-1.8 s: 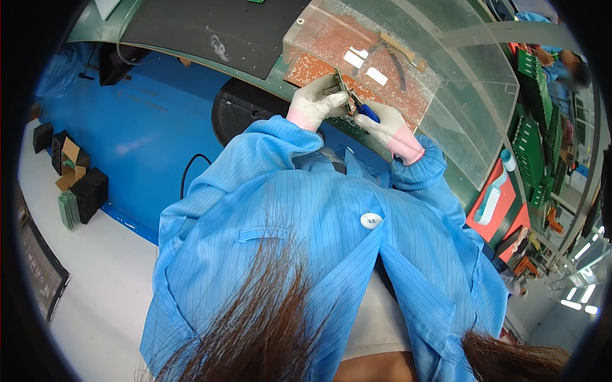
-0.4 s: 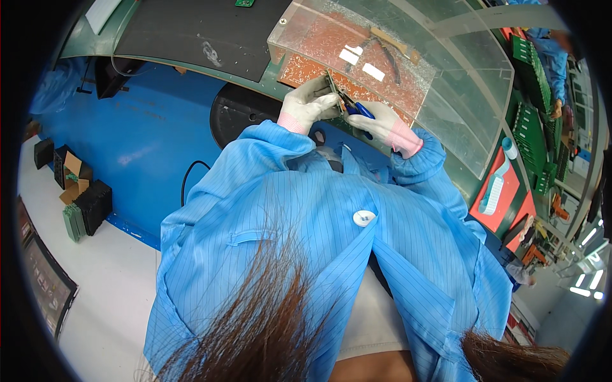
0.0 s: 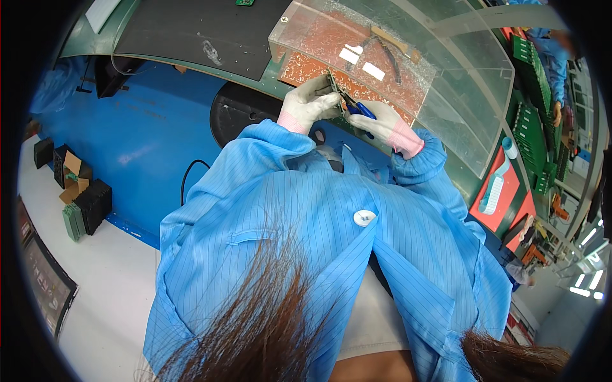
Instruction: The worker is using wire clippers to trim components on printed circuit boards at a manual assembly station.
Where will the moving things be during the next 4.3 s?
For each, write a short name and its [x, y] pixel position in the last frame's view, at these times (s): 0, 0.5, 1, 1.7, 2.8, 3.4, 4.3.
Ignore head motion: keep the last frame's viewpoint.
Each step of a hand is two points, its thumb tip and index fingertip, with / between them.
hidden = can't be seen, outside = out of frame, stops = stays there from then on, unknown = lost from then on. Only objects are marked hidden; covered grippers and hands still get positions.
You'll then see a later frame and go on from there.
blue-handled wire clippers: [357, 108] [357, 107] [358, 108] [378, 103] [372, 114] [367, 121] [369, 122]
small green circuit board: [337, 92] [336, 93] [336, 94] [332, 88] [316, 100] [316, 103] [308, 101]
right hand: [348, 118]/[357, 122] [351, 117]/[357, 110] [355, 118]/[354, 110] [370, 107]/[377, 96] [374, 122]/[376, 100] [371, 129]/[372, 102] [374, 132]/[374, 102]

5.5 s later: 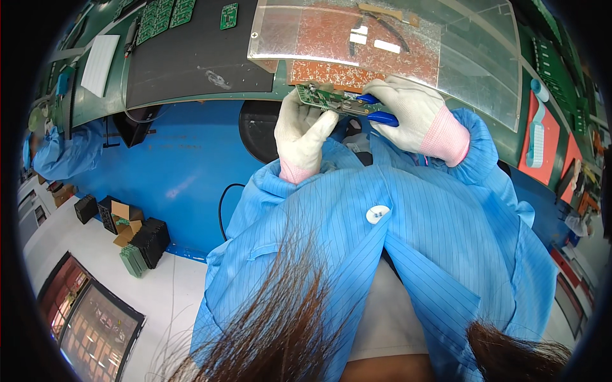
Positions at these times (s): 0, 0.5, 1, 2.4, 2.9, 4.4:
blue-handled wire clippers: [371, 109] [372, 110] [371, 107] [389, 92] [385, 99] [368, 102]
left hand: [335, 118]/[313, 86] [337, 118]/[317, 85] [338, 113]/[318, 84] [326, 108]/[321, 83] [314, 112]/[316, 85] [332, 129]/[319, 91]
right hand: [379, 117]/[374, 91] [379, 118]/[375, 100] [377, 116]/[375, 98] [387, 104]/[387, 81] [385, 111]/[385, 85] [375, 109]/[374, 85]

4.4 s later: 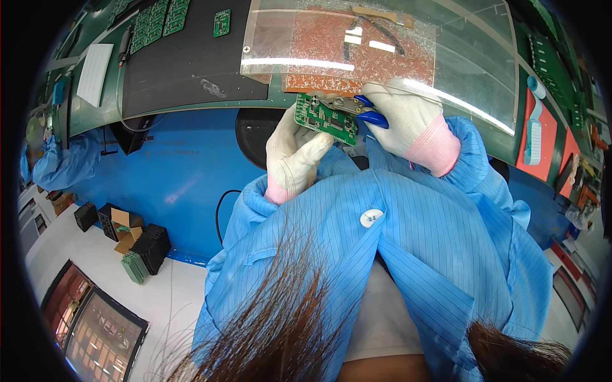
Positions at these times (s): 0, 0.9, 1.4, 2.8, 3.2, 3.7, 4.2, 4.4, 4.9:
blue-handled wire clippers: [363, 110] [391, 105] [395, 111] [408, 139] [392, 87] [378, 71] [389, 76] stops
small green circuit board: [326, 119] [199, 40] [205, 28] outside stops
small green circuit board: [222, 23] [222, 23] [223, 19] outside stops
green circuit board panel: hidden outside outside outside [266, 3] [248, 23] [255, 135] [291, 130] [345, 98]
left hand: [328, 140]/[314, 100] [204, 45]/[196, 40] [230, 30]/[215, 21] outside outside [233, 11]/[234, 6] [224, 140]/[228, 131] [259, 134]/[263, 124] [311, 102]/[305, 86]
right hand: [371, 116]/[369, 92] [389, 113]/[391, 98] [386, 116]/[395, 104] [401, 139]/[411, 130] [391, 88]/[400, 79] [366, 87]/[371, 77] [298, 119]/[297, 111] [332, 114]/[319, 109] [375, 97]/[371, 84]

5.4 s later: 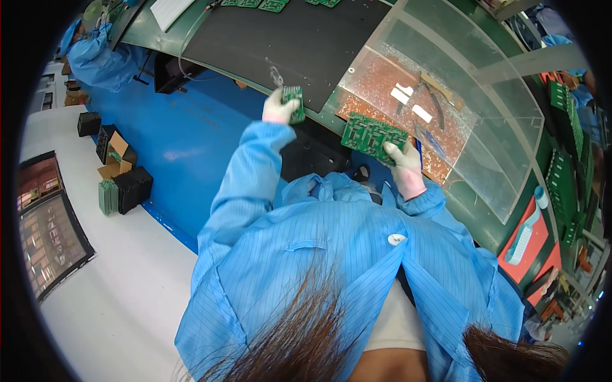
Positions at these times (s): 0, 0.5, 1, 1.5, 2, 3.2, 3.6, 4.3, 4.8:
green circuit board panel: [374, 138] [369, 138] [359, 140] [368, 144] [370, 144] hidden hidden hidden hidden
small green circuit board: [294, 104] [292, 76] stops
small green circuit board: hidden hidden hidden [285, 85] [265, 61] stops
small green circuit board: hidden hidden hidden hidden hidden [365, 136] [311, 115] [316, 86] [316, 86]
small green circuit board: hidden hidden hidden hidden hidden [334, 136] [281, 132] [333, 140] [368, 126]
left hand: [295, 104]/[293, 93] [349, 134]/[354, 123] [340, 140]/[338, 128] [291, 81]/[288, 74] [296, 87]/[292, 79] [337, 137]/[342, 127] [283, 129]/[289, 119] [322, 135]/[342, 126] [362, 119]/[370, 112]
right hand: [387, 146]/[386, 138] [383, 145]/[382, 136] [371, 149]/[375, 141] [376, 149]/[371, 138] [378, 149]/[374, 136] [359, 140]/[358, 133] [306, 117]/[307, 117] [379, 141]/[381, 137] [429, 149]/[439, 144]

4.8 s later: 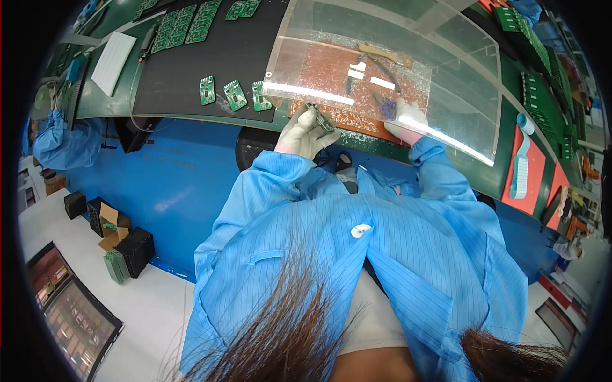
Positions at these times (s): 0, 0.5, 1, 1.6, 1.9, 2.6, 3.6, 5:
blue-handled wire clippers: [386, 108] [360, 137] [356, 134] [355, 136] [353, 138] [355, 138] [354, 138] [350, 136]
left hand: [310, 113]/[318, 103] [320, 108]/[313, 93] [320, 107]/[309, 91] [324, 112]/[310, 94] [323, 111]/[312, 94] [321, 112]/[308, 94] stops
right hand: [394, 117]/[402, 109] [363, 150]/[362, 139] [360, 151]/[358, 139] [358, 153]/[358, 143] [357, 156]/[353, 144] [357, 153]/[358, 146] [360, 152]/[358, 141] [355, 151]/[352, 145]

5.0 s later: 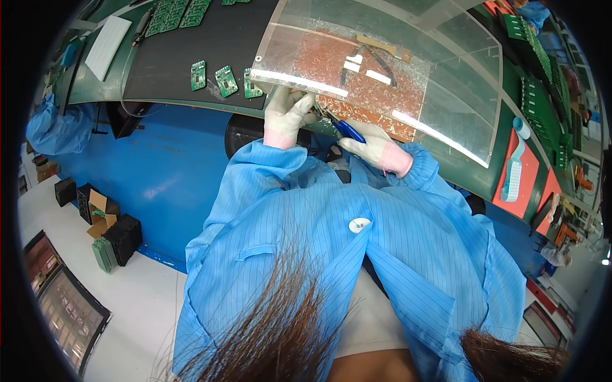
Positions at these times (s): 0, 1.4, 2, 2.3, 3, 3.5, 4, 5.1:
left hand: [312, 99]/[299, 77] [311, 99]/[298, 78] [311, 100]/[299, 78] [312, 102]/[300, 78] [314, 108]/[301, 81] stops

